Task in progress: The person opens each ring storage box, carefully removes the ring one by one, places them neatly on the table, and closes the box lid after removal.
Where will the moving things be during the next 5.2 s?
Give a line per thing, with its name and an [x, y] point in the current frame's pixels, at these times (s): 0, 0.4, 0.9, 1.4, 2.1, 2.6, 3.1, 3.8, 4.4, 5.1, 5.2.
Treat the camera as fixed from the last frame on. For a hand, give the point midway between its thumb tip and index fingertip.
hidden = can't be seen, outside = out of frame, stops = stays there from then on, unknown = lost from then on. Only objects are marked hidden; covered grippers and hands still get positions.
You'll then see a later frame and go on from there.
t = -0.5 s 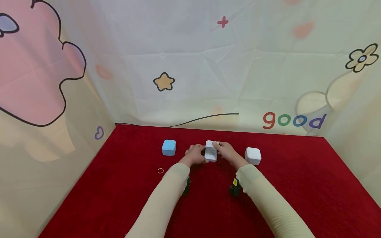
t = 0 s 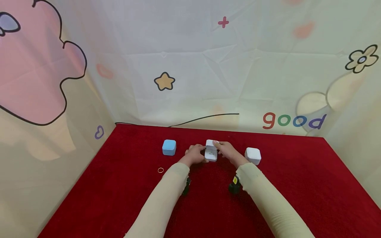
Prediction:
right hand: [215, 142] [215, 142] [214, 141] [214, 141] [217, 140] [220, 140] [223, 142] [216, 148] [214, 150] stops

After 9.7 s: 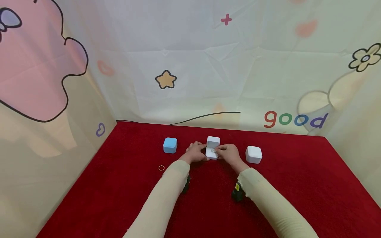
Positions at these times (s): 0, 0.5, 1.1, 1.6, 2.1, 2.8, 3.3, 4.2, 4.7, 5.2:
small metal ring: [213, 151] [214, 151] [214, 150] [215, 150] [216, 151] [216, 152] [216, 156] [213, 163] [212, 166] [212, 167]
right hand: [216, 148] [216, 148] [216, 147] [217, 147] [217, 148] [218, 149] [218, 154] [215, 160] [214, 163] [214, 164]

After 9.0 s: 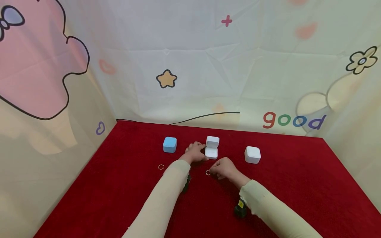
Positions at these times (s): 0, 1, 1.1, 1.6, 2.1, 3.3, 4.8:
right hand: [211, 168] [212, 163] [213, 161] [217, 149] [220, 142] [220, 137] [216, 139]

